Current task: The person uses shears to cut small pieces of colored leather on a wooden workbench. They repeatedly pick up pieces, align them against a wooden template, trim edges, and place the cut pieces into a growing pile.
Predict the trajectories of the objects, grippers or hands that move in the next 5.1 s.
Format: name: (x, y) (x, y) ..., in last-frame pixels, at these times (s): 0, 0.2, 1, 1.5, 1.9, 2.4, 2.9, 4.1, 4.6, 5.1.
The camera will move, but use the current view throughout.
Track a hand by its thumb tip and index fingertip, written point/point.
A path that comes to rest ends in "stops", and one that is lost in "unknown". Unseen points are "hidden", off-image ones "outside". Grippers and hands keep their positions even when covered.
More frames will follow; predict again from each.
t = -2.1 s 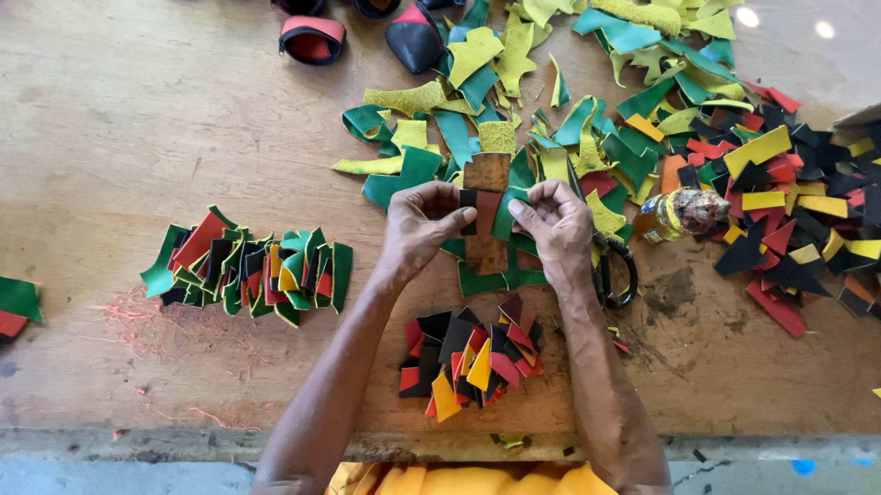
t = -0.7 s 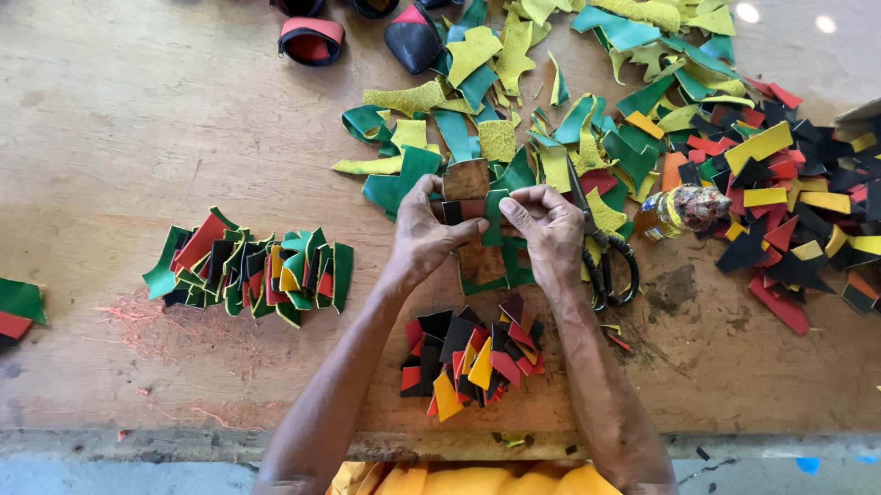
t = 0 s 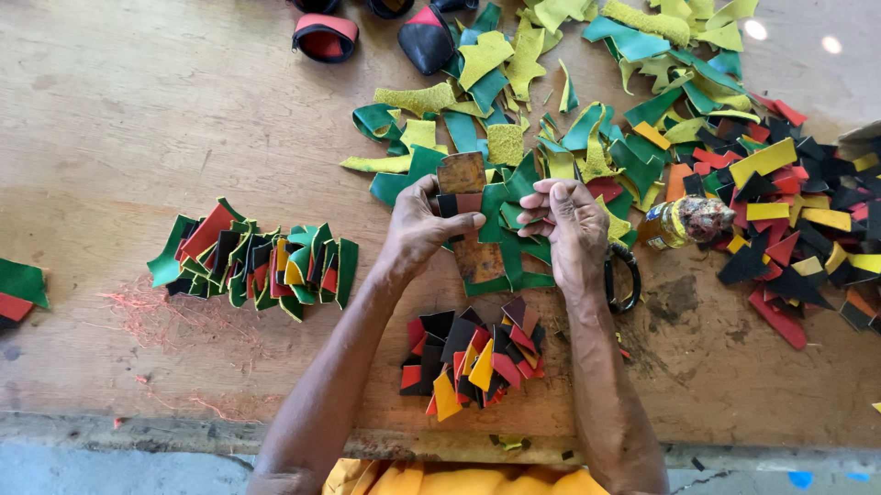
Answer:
wooden template: (469, 216) (470, 216) (472, 217) (465, 217) (465, 218) (443, 207) (443, 207) (459, 220) (464, 207) (464, 207)
small green leather piece: (493, 213) (493, 213) (496, 217) (505, 210) (490, 221) (429, 245) (350, 266) (354, 275) stops
brown and black leather piece: (460, 206) (460, 206) (460, 208) (455, 207) (444, 212) (416, 256) (365, 244) (334, 275) stops
reddish-brown leather piece: (515, 311) (515, 311) (515, 311) (515, 311) (515, 311) (515, 311) hidden (510, 311) (523, 294) (509, 265)
left hand: (482, 218)/(466, 191) (482, 217)/(466, 190) (485, 222)/(476, 189) (475, 225)/(451, 186) (458, 217)/(434, 183) (413, 238)/(416, 234) (342, 264)/(342, 251) (477, 261)/(444, 232) (463, 239)/(428, 184) (498, 267)/(487, 236)
right hand: (561, 190)/(541, 189) (563, 190)/(541, 189) (500, 218)/(504, 209) (510, 211)/(515, 202) (493, 221)/(494, 214) (443, 247)/(431, 230) (366, 262)/(353, 238) (510, 329)/(517, 290) (534, 286)/(531, 281) (549, 256)/(526, 261)

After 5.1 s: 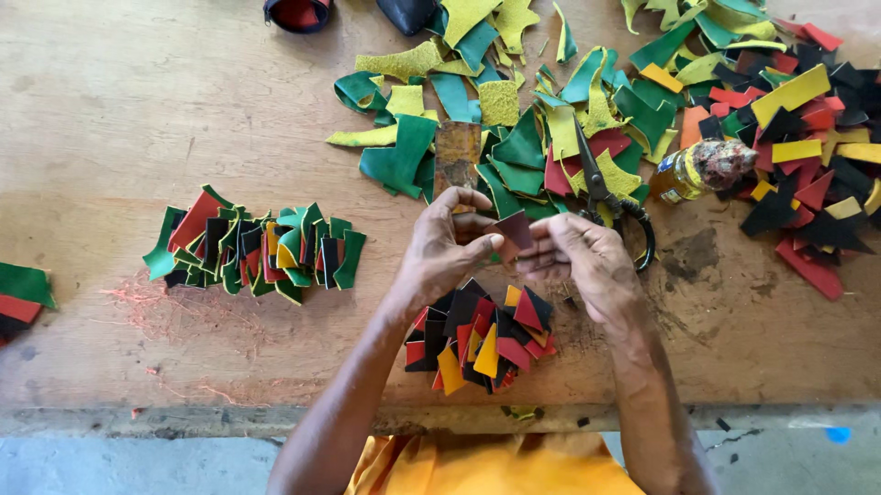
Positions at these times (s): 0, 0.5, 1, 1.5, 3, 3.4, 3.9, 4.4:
wooden template: (456, 175) (458, 178) (476, 177) (469, 167) (414, 147) (449, 174) (408, 150) (415, 158)
reddish-brown leather piece: (513, 235) (513, 230) (504, 203) (471, 173) (396, 146) (434, 167) (394, 149) (401, 154)
left hand: (500, 239)/(487, 206) (466, 215)/(424, 164) (472, 201)/(459, 177) (465, 206)/(460, 149) (406, 150)/(403, 141) (437, 172)/(441, 167) (395, 150)/(400, 146) (407, 157)/(409, 157)
right hand: (555, 223)/(532, 229) (518, 242)/(519, 206) (523, 206)/(523, 194) (489, 177)/(491, 173) (605, 159)/(612, 144) (524, 208)/(523, 175) (535, 183)/(531, 167) (549, 196)/(548, 173)

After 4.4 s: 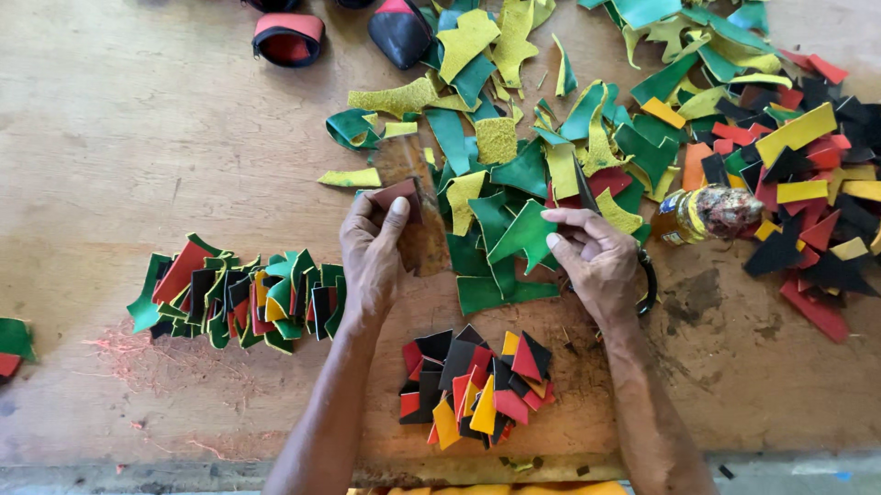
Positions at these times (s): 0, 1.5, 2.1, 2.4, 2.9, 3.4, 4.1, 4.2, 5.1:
wooden template: (412, 205) (456, 226) (456, 214) (432, 207) (463, 228) stops
reddish-brown leather piece: (396, 199) (443, 217) (441, 210) (417, 204) (449, 223) (453, 221) stops
notched green leather piece: (526, 235) (572, 232) (525, 259) stops
long pointed green leather piece: hidden hidden hidden hidden hidden hidden (517, 205) (517, 205) (487, 237)
left hand: (403, 201)/(405, 199) (449, 216)/(454, 208) (448, 210)/(448, 197) (423, 203)/(422, 195) (455, 223)/(455, 213) stops
right hand: (552, 240)/(551, 217) (574, 221)/(575, 204) (520, 255)/(512, 233) (512, 247)/(514, 217) (591, 164)/(586, 135) (584, 174)/(596, 142) (531, 210)/(529, 186) (530, 214)/(531, 191) (510, 228)/(509, 215)

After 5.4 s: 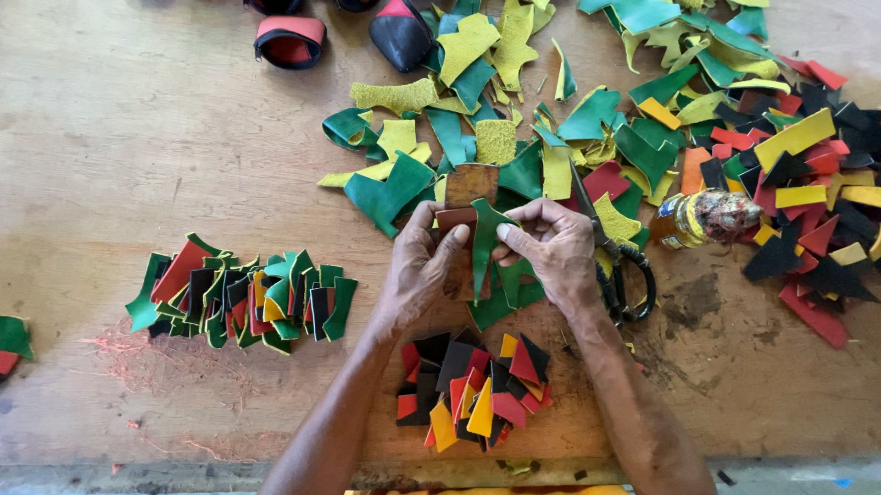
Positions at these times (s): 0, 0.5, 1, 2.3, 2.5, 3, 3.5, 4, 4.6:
wooden template: (467, 228) (412, 202) (452, 221) (462, 237) (461, 238) (463, 234) (469, 242) stops
reddish-brown leather piece: (456, 223) (395, 197) (438, 214) (449, 229) (448, 229) (449, 224) (458, 231) stops
notched green leather piece: (515, 279) (515, 279) (530, 248) (488, 243) (485, 241) (509, 241) (502, 242) (498, 235) (499, 236)
long pointed green leather piece: (486, 239) (534, 161) stops
left hand: (465, 228)/(461, 217) (406, 196)/(408, 188) (446, 218)/(449, 201) (469, 238)/(464, 223) (469, 237)/(464, 222) (466, 233)/(463, 218) (476, 241)/(477, 219) (467, 231)/(472, 221) (468, 231)/(473, 221)
right hand: (503, 230)/(506, 219) (578, 183)/(598, 156) (532, 241)/(542, 225) (568, 189)/(508, 201) (521, 226)/(504, 215) (513, 235)/(519, 208) (509, 232)/(523, 197) (510, 233)/(509, 203) (510, 235)/(509, 196)

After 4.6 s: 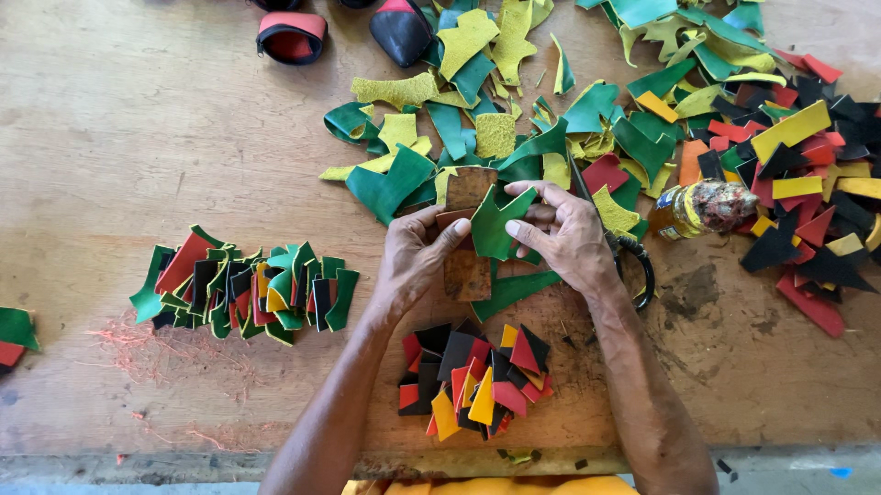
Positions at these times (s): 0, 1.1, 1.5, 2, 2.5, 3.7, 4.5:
wooden template: (468, 234) (470, 233) (467, 232) (463, 230) (466, 232) (488, 259) (488, 259)
black-handled shears: (613, 243) (613, 243) (613, 243) (613, 243) (613, 243) (610, 246) (550, 286)
notched green leather piece: (498, 223) (497, 220) (492, 217) (490, 216) (494, 218) (485, 218) (514, 185)
left hand: (468, 223)/(473, 214) (466, 220)/(473, 216) (466, 218)/(468, 216) (461, 217)/(467, 213) (464, 219)/(469, 212) (486, 240)/(478, 207) (534, 204)/(521, 163)
right hand: (509, 228)/(509, 190) (510, 223)/(508, 186) (514, 216)/(507, 191) (511, 223)/(507, 199) (509, 224)/(508, 203) (603, 294)/(619, 274) (523, 323)/(527, 299)

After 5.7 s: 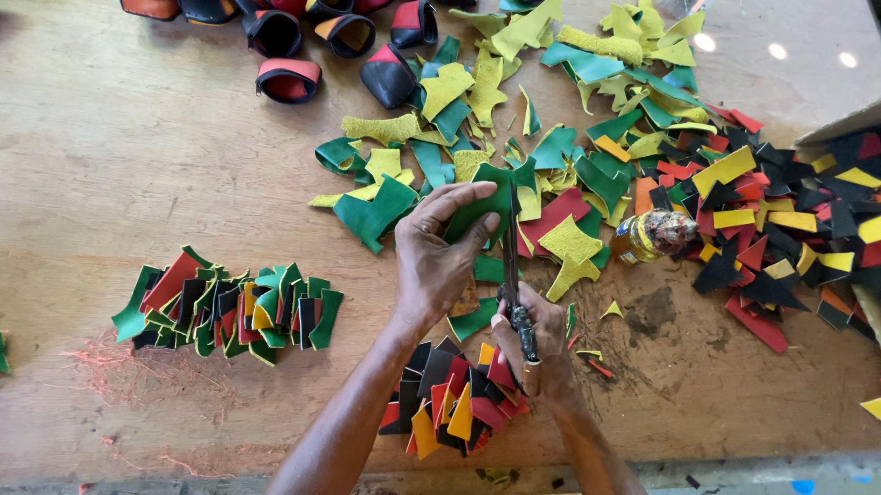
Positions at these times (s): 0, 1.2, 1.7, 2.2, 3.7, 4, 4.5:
black-handled shears: (512, 274) (515, 263) (514, 267) (536, 257) (564, 262) stops
notched green leather piece: (485, 203) (488, 209) (485, 216) (486, 234) stops
left hand: (495, 222)/(489, 188) (504, 231)/(497, 189) (500, 235)/(496, 197) (493, 250)/(472, 199) (450, 241)/(447, 238) (452, 243)/(450, 235) (456, 243)/(457, 239)
right hand: (495, 315)/(499, 311) (495, 314)/(497, 307) (500, 308)/(501, 316) (523, 285)/(557, 283) (484, 245)/(482, 229) stops

